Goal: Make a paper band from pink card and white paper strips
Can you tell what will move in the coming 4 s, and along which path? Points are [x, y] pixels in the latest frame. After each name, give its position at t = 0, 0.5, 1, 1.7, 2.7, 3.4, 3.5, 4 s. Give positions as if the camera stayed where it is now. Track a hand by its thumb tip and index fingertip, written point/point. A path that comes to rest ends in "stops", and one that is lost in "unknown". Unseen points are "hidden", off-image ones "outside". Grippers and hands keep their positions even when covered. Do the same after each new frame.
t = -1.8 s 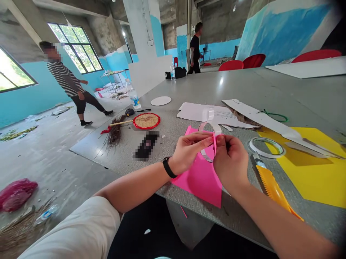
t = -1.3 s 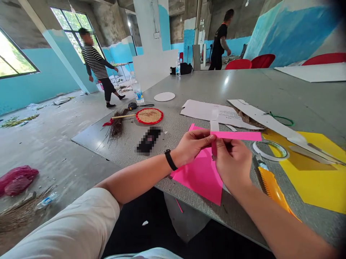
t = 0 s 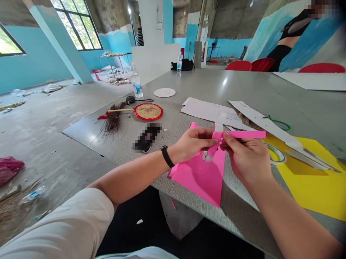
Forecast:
left hand: [226, 142]/[219, 141] [227, 139]/[217, 137] [226, 135]/[213, 141] [225, 146]/[208, 134] [223, 130]/[217, 138] [225, 131]/[218, 139] [225, 131]/[217, 139] [226, 133]/[216, 137]

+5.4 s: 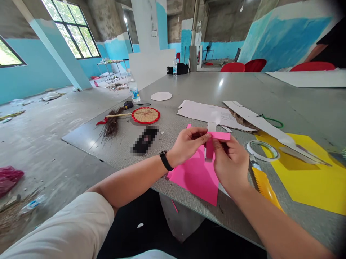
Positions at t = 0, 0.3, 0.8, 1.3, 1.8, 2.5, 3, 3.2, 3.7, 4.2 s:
left hand: [217, 135]/[209, 136] [213, 133]/[206, 138] [215, 133]/[208, 135] [213, 135]/[205, 137] [215, 135]/[206, 139] [216, 142]/[203, 138] [211, 134]/[206, 136] [214, 137]/[207, 141] stops
right hand: [212, 137]/[208, 141] [211, 136]/[213, 139] [215, 136]/[216, 138] [214, 136]/[217, 136] [215, 137]/[217, 137] [216, 136]/[217, 138] [216, 138]/[217, 138] [214, 140]/[216, 140] [211, 138]/[214, 140] [208, 137]/[211, 141]

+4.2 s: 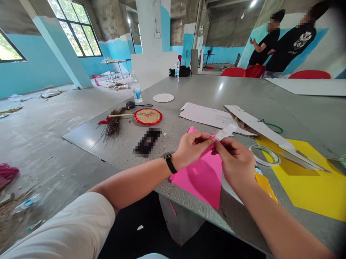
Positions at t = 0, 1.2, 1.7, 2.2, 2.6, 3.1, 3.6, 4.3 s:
white paper band wrapped with pink strip: [216, 139] [212, 148] [213, 150] [217, 142] [210, 136] [209, 136] [201, 132] [170, 135]
pink card sheet: [201, 177] [201, 177] [201, 177] [201, 177] [201, 177] [201, 177] [201, 177] [218, 179]
left hand: [221, 140]/[213, 143] [222, 144]/[207, 146] [219, 140]/[208, 143] [219, 136]/[209, 140] [212, 130]/[206, 132] [213, 130]/[205, 134] [208, 122]/[197, 129] [195, 142]/[189, 144]
right hand: [213, 140]/[214, 145] [212, 143]/[216, 143] [217, 142]/[215, 141] [214, 144]/[215, 137] [215, 144]/[214, 144] [212, 144]/[214, 147] [211, 146]/[210, 146] [209, 157]/[215, 157]

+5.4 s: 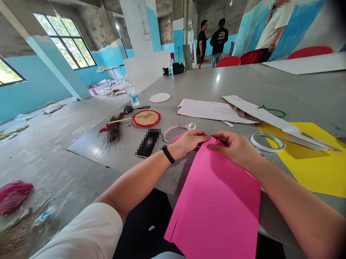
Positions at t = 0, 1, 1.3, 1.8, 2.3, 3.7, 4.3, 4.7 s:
pink card sheet: [219, 201] [224, 196] [236, 193] [235, 174] [230, 173] [231, 168] [226, 164] [225, 164]
yellow utility knife: [270, 169] [270, 169] [270, 169] [269, 173] outside outside [254, 196] [252, 201]
left hand: [213, 137]/[209, 142] [209, 134]/[203, 132] [205, 145]/[206, 135] [210, 161]/[213, 153] [208, 204]/[223, 206] [214, 195]/[217, 197] [216, 195]/[214, 192] [213, 194]/[213, 192]
right hand: [207, 145]/[208, 139] [199, 151]/[205, 145] [200, 159]/[204, 155] [264, 174]/[271, 167] outside outside/[256, 242] [246, 194]/[254, 184] [241, 195]/[249, 189]

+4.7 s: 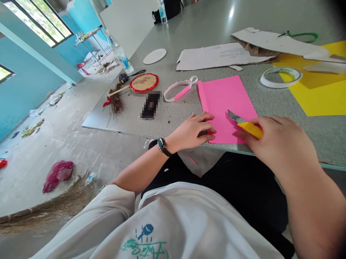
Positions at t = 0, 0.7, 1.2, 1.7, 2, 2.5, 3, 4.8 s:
pink card sheet: [226, 107] [226, 107] [226, 107] [229, 113] [231, 113] [231, 114] [226, 111] [238, 112]
yellow utility knife: [248, 127] [250, 126] [249, 126] [212, 162] [205, 160] [208, 158] [232, 150] [272, 141]
left hand: [213, 136]/[213, 135] [215, 138]/[214, 135] [214, 139]/[212, 127] [209, 141]/[209, 126] [206, 130]/[208, 126] [206, 134]/[207, 126] [208, 133]/[213, 125] [224, 144]/[227, 130]
right hand: [239, 129]/[249, 127] [239, 130]/[251, 125] [243, 132]/[250, 127] [214, 163]/[213, 160] [208, 161]/[207, 158] [209, 159]/[208, 154] [222, 147]/[231, 144] [273, 144]/[270, 138]

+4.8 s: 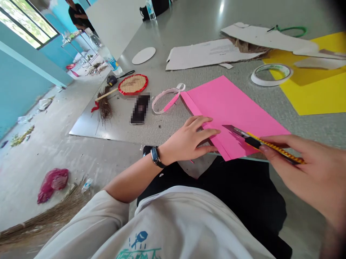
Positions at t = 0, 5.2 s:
left hand: [217, 149]/[219, 133] [207, 157]/[209, 136]

